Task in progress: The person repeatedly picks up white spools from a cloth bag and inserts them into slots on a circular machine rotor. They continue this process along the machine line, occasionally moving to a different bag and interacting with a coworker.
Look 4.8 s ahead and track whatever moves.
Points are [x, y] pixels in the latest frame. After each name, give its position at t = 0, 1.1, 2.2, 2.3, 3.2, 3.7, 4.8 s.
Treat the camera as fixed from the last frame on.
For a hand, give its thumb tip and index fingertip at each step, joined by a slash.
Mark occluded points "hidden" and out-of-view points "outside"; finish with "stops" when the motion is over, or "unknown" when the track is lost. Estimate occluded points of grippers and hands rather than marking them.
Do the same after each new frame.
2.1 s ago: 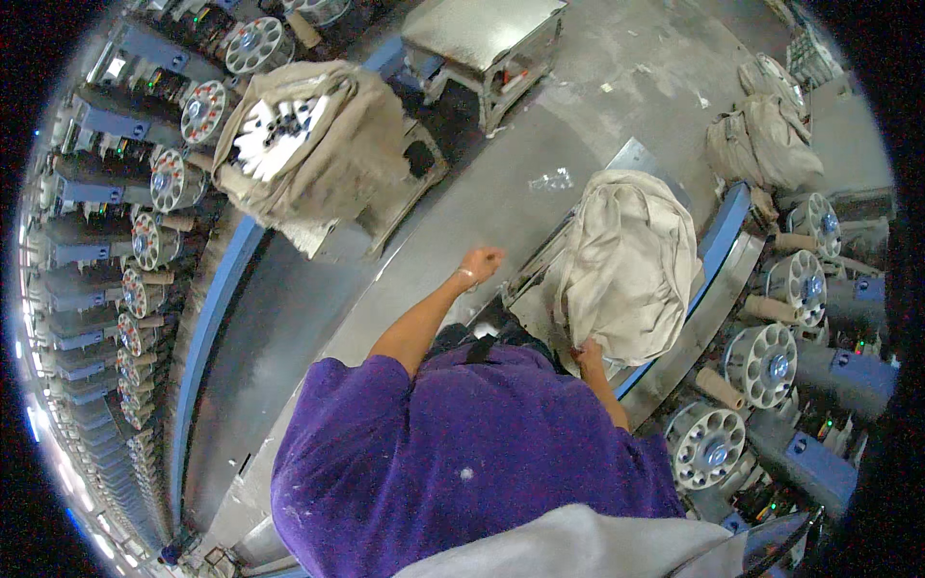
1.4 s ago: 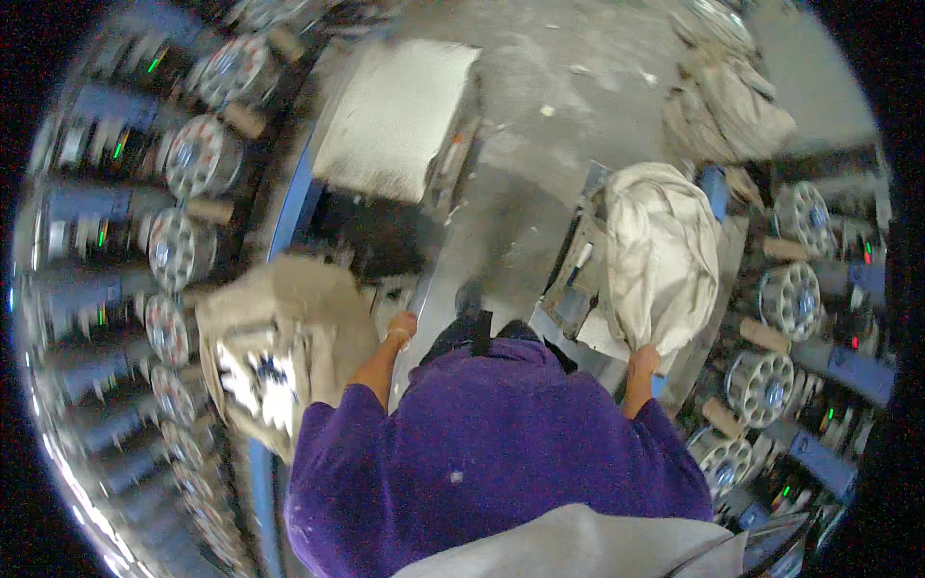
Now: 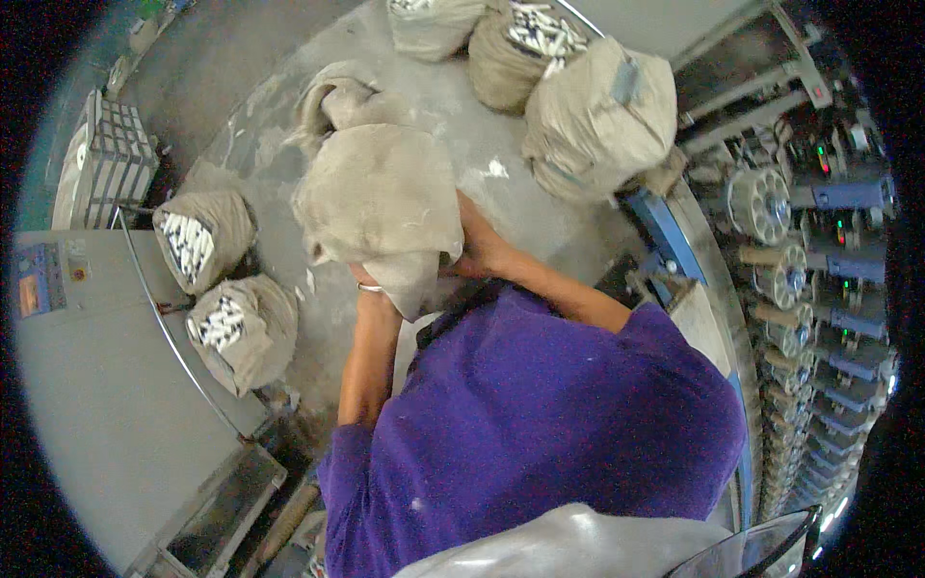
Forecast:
cream cloth sack of yarn spools: [434, 25] [434, 25] [434, 25] [434, 25] [434, 25] [434, 25] [439, 1]
left hand: [334, 226]/[370, 188] [244, 152]/[248, 155] [217, 21]/[219, 23] [216, 6]/[218, 8] unknown
right hand: [441, 274]/[433, 194] [404, 52]/[413, 53] [310, 13]/[317, 16] [311, 18]/[318, 21] [316, 76]/[325, 78] [363, 40]/[361, 43] [434, 12]/[437, 18]

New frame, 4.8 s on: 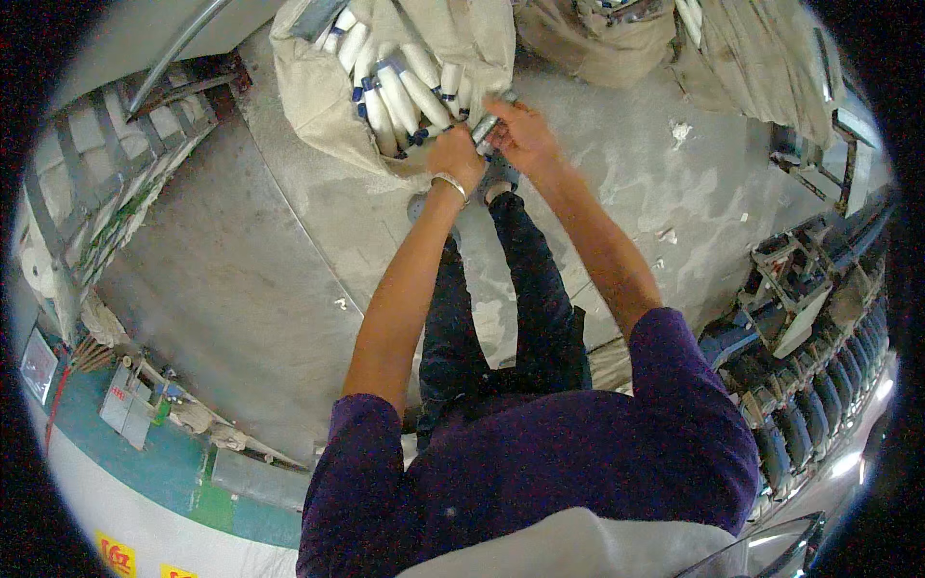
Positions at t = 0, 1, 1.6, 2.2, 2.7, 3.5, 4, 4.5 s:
cream cloth sack of yarn spools: [393, 75] [449, 92] [561, 159] [629, 206] [683, 216] [713, 233] [743, 244] [755, 242]
left hand: [474, 155]/[463, 142] [554, 207]/[544, 204] [632, 240]/[621, 241] [678, 274]/[669, 274] [722, 254]/[714, 252] [735, 281]/[729, 280] [762, 285]/[758, 280] [780, 281]/[776, 270]
right hand: [478, 116]/[479, 110] [548, 180]/[549, 164] [620, 227]/[621, 224] [669, 267]/[670, 263] [728, 250]/[724, 243] [745, 281]/[742, 271] [768, 280]/[764, 271] [784, 273]/[782, 270]

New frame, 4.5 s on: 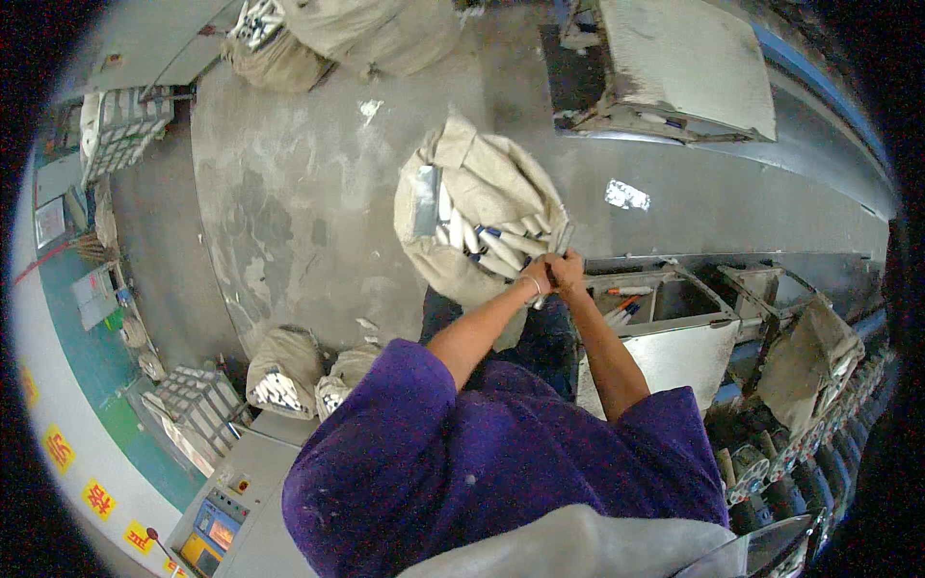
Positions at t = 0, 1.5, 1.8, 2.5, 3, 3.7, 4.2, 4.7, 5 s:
cream cloth sack of yarn spools: [480, 214] [467, 251] [491, 305] [752, 411] hidden hidden hidden hidden hidden
left hand: [558, 280]/[550, 263] [370, 291]/[362, 282] [313, 334]/[303, 329] [397, 353]/[385, 337] outside [780, 7]/[775, 7] [766, 55]/[755, 38] unknown
right hand: [548, 257]/[552, 255] [542, 319]/[558, 323] [611, 316]/[618, 306] [730, 369]/[736, 357] [810, 87]/[811, 83] unknown

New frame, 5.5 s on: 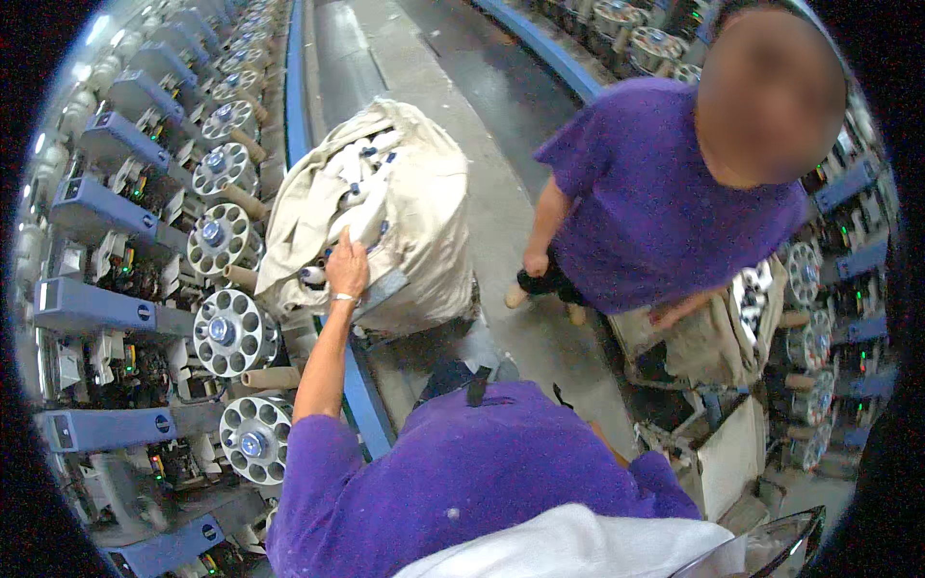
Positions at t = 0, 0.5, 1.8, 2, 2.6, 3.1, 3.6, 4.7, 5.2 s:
cream cloth sack of yarn spools: [376, 220] [360, 177] stops
left hand: [356, 243]/[346, 224] [345, 195]/[338, 192] [335, 174]/[329, 176] [335, 174]/[329, 177] [332, 174]/[328, 179] [332, 175]/[328, 183] [331, 175]/[327, 182] [338, 174]/[334, 181] [337, 168]/[329, 171]
right hand: [574, 417]/[576, 418] [504, 333]/[504, 339] [497, 362]/[500, 364] [495, 363]/[498, 365] [490, 369]/[492, 370] [490, 368]/[494, 368] [490, 369]/[489, 368] [496, 373]/[496, 370] [488, 368]/[487, 365]

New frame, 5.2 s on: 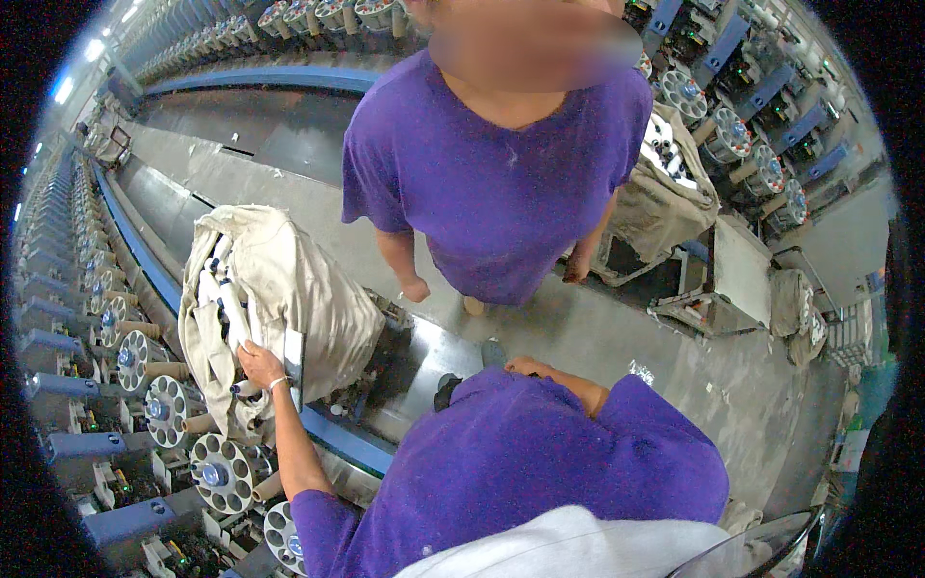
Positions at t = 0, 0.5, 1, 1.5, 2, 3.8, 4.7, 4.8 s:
bunch of white yarn spools with blue tips: hidden hidden [228, 331] [376, 345] [382, 359] [360, 398] [367, 402] [356, 395]
left hand: [245, 339]/[241, 343] [249, 342]/[238, 344] [254, 358]/[255, 364] [371, 385]/[379, 380] [238, 369]/[232, 374] [335, 406]/[332, 392] [329, 407]/[351, 383] [306, 387]/[327, 370]
right hand: [502, 377]/[499, 373] [504, 377]/[501, 373] [513, 352]/[509, 346] [379, 374]/[363, 353] [412, 391]/[388, 360] [409, 394]/[393, 361] [384, 378]/[383, 389] [383, 384]/[391, 391]

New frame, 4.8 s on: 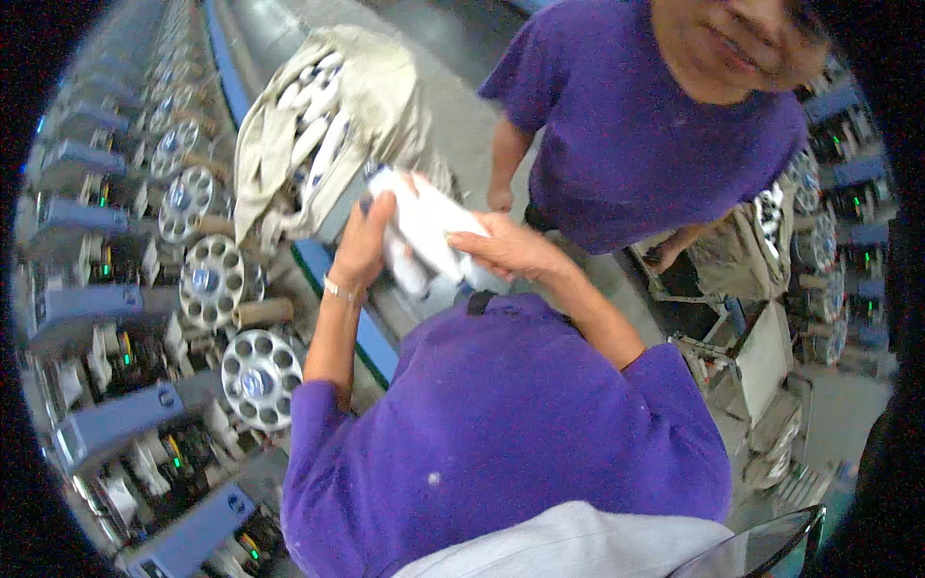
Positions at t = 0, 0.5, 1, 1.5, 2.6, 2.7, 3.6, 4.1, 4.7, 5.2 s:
bunch of white yarn spools with blue tips: [426, 231] [397, 217] [398, 212] [360, 210] [401, 225] [403, 235] [430, 232] [437, 231] [442, 193] [316, 325]
single white yarn spool with blue tip: hidden hidden hidden hidden hidden hidden hidden [282, 201] [368, 265] [290, 392]
left hand: [385, 193]/[410, 193] [336, 174]/[371, 172] [375, 211]/[388, 190] [301, 173]/[332, 173] [357, 193]/[385, 187] [360, 197]/[392, 196] [362, 192]/[377, 193] [300, 258]/[286, 214] [395, 285]/[388, 290] [313, 389]/[319, 378]
right hand: [458, 234]/[456, 249] [542, 196]/[528, 212] [457, 191]/[459, 181] [548, 274]/[551, 276] [447, 237]/[424, 244] [446, 260]/[426, 266] [443, 277]/[432, 260] [447, 274]/[436, 262] [451, 253]/[454, 246] [357, 347]/[349, 334]

